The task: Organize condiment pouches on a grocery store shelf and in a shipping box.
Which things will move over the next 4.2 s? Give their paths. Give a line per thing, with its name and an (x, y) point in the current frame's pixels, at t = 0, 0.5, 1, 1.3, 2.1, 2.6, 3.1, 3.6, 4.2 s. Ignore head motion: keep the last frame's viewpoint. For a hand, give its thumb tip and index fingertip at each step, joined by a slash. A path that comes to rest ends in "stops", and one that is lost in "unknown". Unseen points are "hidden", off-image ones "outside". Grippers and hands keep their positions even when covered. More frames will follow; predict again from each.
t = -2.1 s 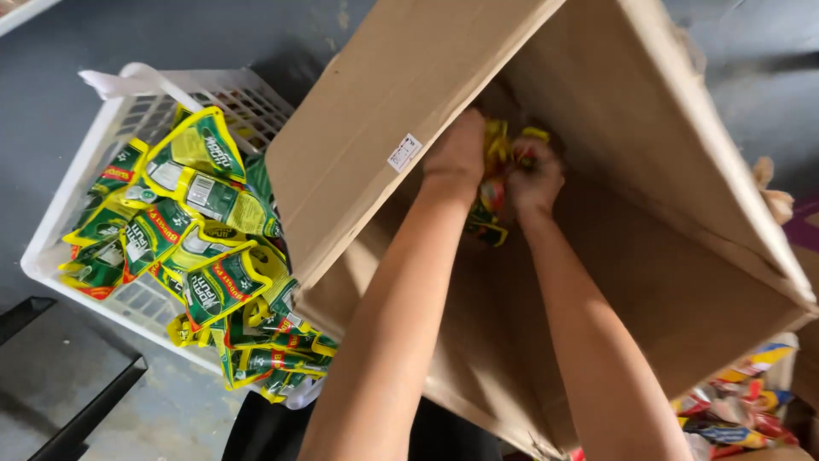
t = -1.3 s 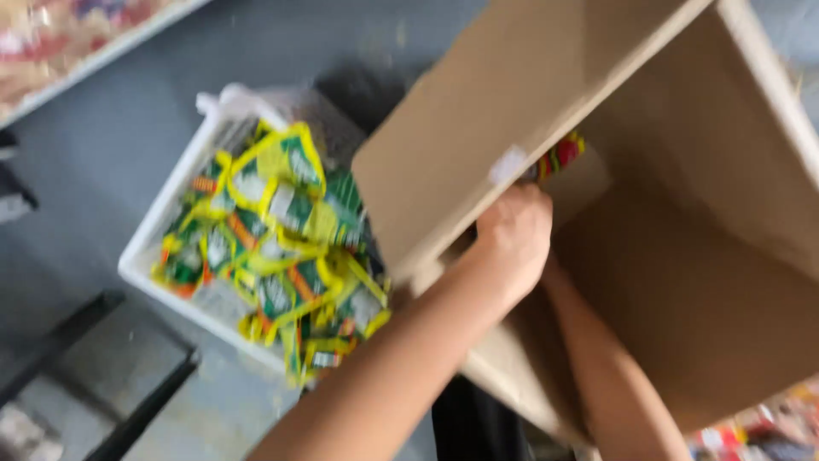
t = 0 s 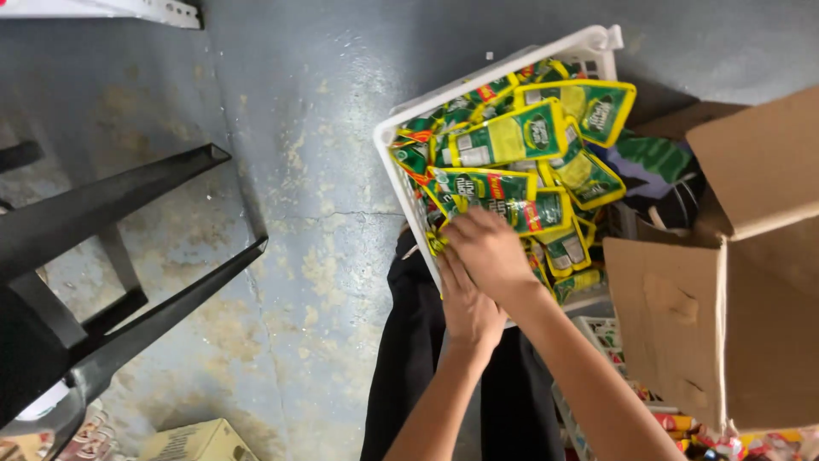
handful of green vinegar pouches: (467, 243) (473, 270) (489, 275) (505, 274) (626, 295) (626, 295) (542, 279) (542, 257) (553, 263)
red soy sauce pouch: hidden hidden (480, 266) (549, 298) (659, 255) (670, 220) stops
left hand: (506, 281)/(474, 241) (500, 313)/(469, 265) (486, 313)/(472, 276) (551, 314)/(489, 266) (787, 294)/(783, 267) outside (506, 312)/(552, 297) (486, 245)/(537, 237) (504, 278)/(550, 252)
right hand: (458, 245)/(448, 225) (464, 240)/(461, 233) (509, 275)/(502, 266) (589, 310)/(583, 302) (709, 254)/(707, 257) (815, 295)/(814, 279) (571, 306)/(618, 279) (582, 283)/(597, 260) (567, 306)/(587, 292)

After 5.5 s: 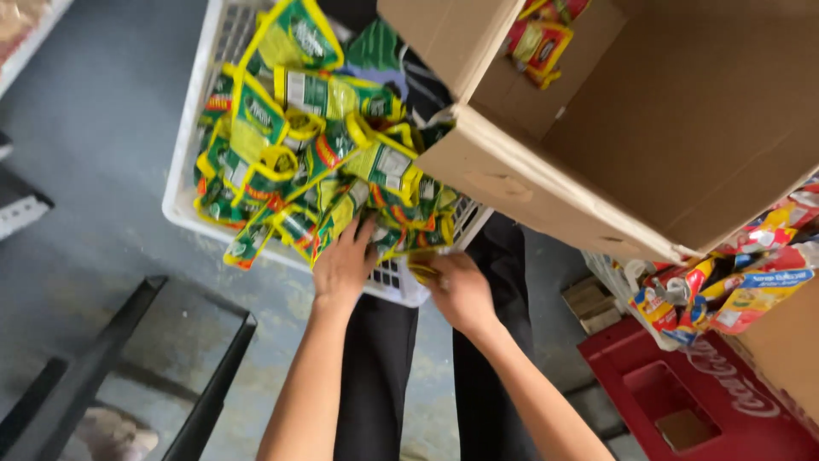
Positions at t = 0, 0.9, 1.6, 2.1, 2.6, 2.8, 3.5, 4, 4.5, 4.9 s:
open cardboard box: (627, 109) (627, 109) (674, 49) outside outside outside outside outside hidden hidden
red Datu Puti soy sauce pouch: (424, 268) (613, 268) (662, 28) (577, 54) outside outside (568, 7) (663, 3) hidden outside
blue, green and black patterned cloth: (394, 67) (394, 67) (394, 67) (394, 67) (394, 67) (428, 84) (538, 142) (567, 184) outside outside
left hand: (376, 249)/(369, 211) (475, 260)/(463, 261) (641, 49)/outside (564, 85)/(559, 41) (429, 45)/(374, 32) outside (533, 25)/(528, 39) (618, 34)/(625, 6) unknown
right hand: (430, 277)/(433, 264) (679, 313)/(667, 306) (653, 148)/(648, 126) (586, 204)/(588, 150) (401, 201)/(373, 160) (381, 200)/(373, 165) (594, 208)/(636, 137) (717, 272)/(724, 192) outside outside

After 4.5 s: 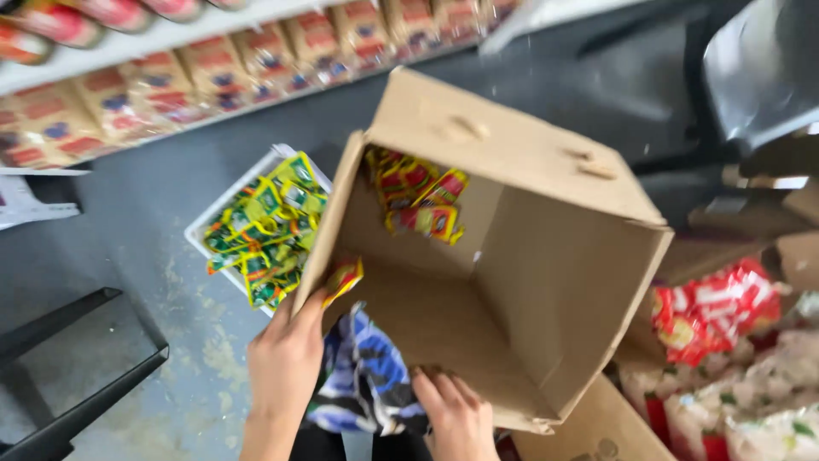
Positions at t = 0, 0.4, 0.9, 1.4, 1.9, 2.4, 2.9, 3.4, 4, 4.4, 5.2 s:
open cardboard box: (473, 262) (239, 283) (160, 334) (82, 421) (112, 417) stops
red Datu Puti soy sauce pouch: (342, 280) (162, 376) (57, 438) outside outside outside hidden hidden hidden outside outside
blue, green and black patterned cloth: (365, 378) (262, 413) (259, 360) (319, 342) (373, 347) (90, 387) (282, 274) (227, 347) (106, 332) (138, 297) (238, 288)
left hand: (317, 307)/(321, 290) (143, 402)/(141, 394) outside/(60, 444) outside outside outside unknown
right hand: (429, 413)/(415, 369) (307, 423)/(280, 408) (210, 455)/(172, 381) outside outside unknown

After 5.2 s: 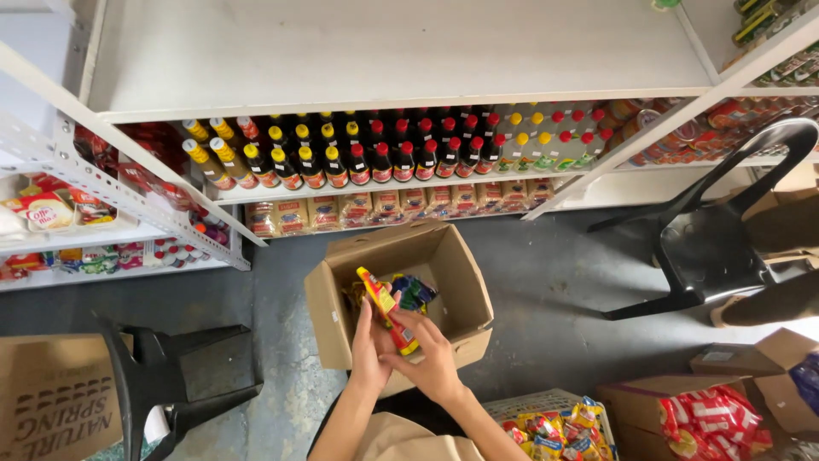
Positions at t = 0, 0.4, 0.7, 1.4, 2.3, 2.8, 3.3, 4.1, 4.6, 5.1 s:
red Datu Puti soy sauce pouch: (388, 311) (415, 319) (410, 326) (326, 244) outside hidden hidden outside outside outside
left hand: (366, 305)/(376, 284) (404, 320)/(398, 300) (399, 307)/(404, 299) (307, 295)/(306, 257) outside unknown
right hand: (389, 351)/(396, 313) (442, 339)/(430, 320) (419, 354)/(413, 328) (323, 288)/(328, 258) outside unknown

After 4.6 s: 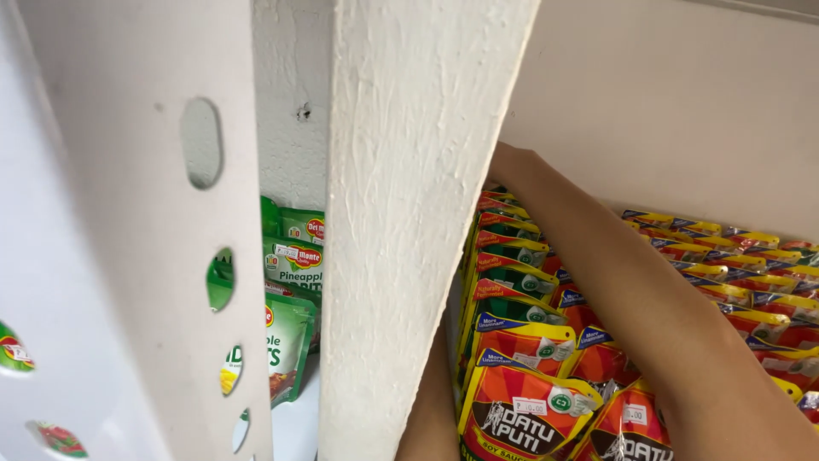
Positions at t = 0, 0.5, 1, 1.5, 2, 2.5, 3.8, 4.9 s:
red Datu Puti soy sauce pouch: (443, 186) (443, 197) (444, 206) (443, 207) (438, 207) (443, 205) hidden (490, 258)
pair of red soy sauce pouches: (525, 410) (525, 410) (525, 410) (525, 410) (525, 410) (525, 410) (525, 410) (507, 405)
left hand: (329, 301)/(318, 294) (420, 238)/(398, 237) (448, 240)/(419, 238) (447, 241)/(426, 237) (443, 237)/(426, 228) (450, 237)/(433, 228) unknown
right hand: (438, 167)/(433, 151) (443, 174)/(439, 155) (477, 186)/(453, 195) (472, 186)/(453, 192) (462, 187)/(450, 191) (467, 186)/(460, 193) (636, 309)/(596, 277) (521, 370)/(524, 307)

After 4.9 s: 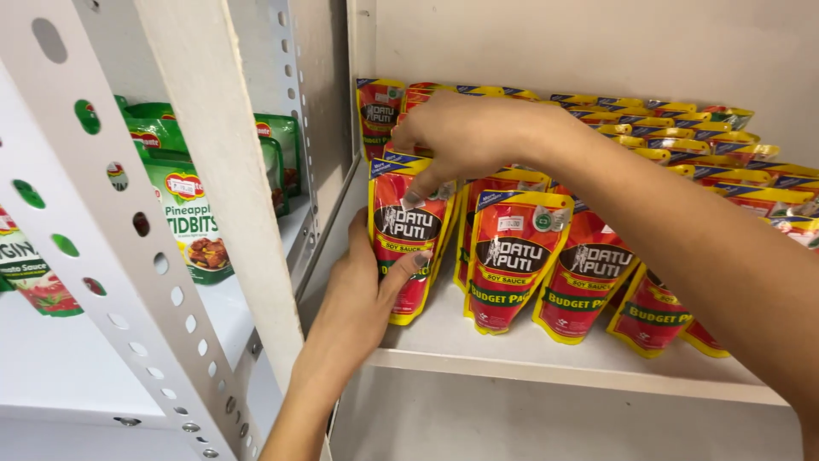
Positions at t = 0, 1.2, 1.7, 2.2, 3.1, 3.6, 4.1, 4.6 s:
pair of red soy sauce pouches: (409, 237) (352, 61) (372, 96) (378, 132) (382, 130) (376, 118) (372, 123) (385, 142)
green Datu Puti vinegar pouch: hidden hidden hidden hidden (377, 78) (380, 12) (424, 132) (427, 206)
left hand: (418, 250)/(375, 206) (357, 56)/(306, 51) (336, 81)/(335, 91) (376, 100)/(317, 117) (405, 133)/(364, 157) (392, 105)/(357, 128) (351, 105)/(362, 132) (323, 117)/(351, 123)
right hand: (414, 204)/(419, 161) (348, 50)/(353, 17) (372, 90)/(363, 62) (386, 102)/(370, 85) (388, 58)/(372, 62) outside (432, 58)/(417, 68) (447, 149)/(436, 144)

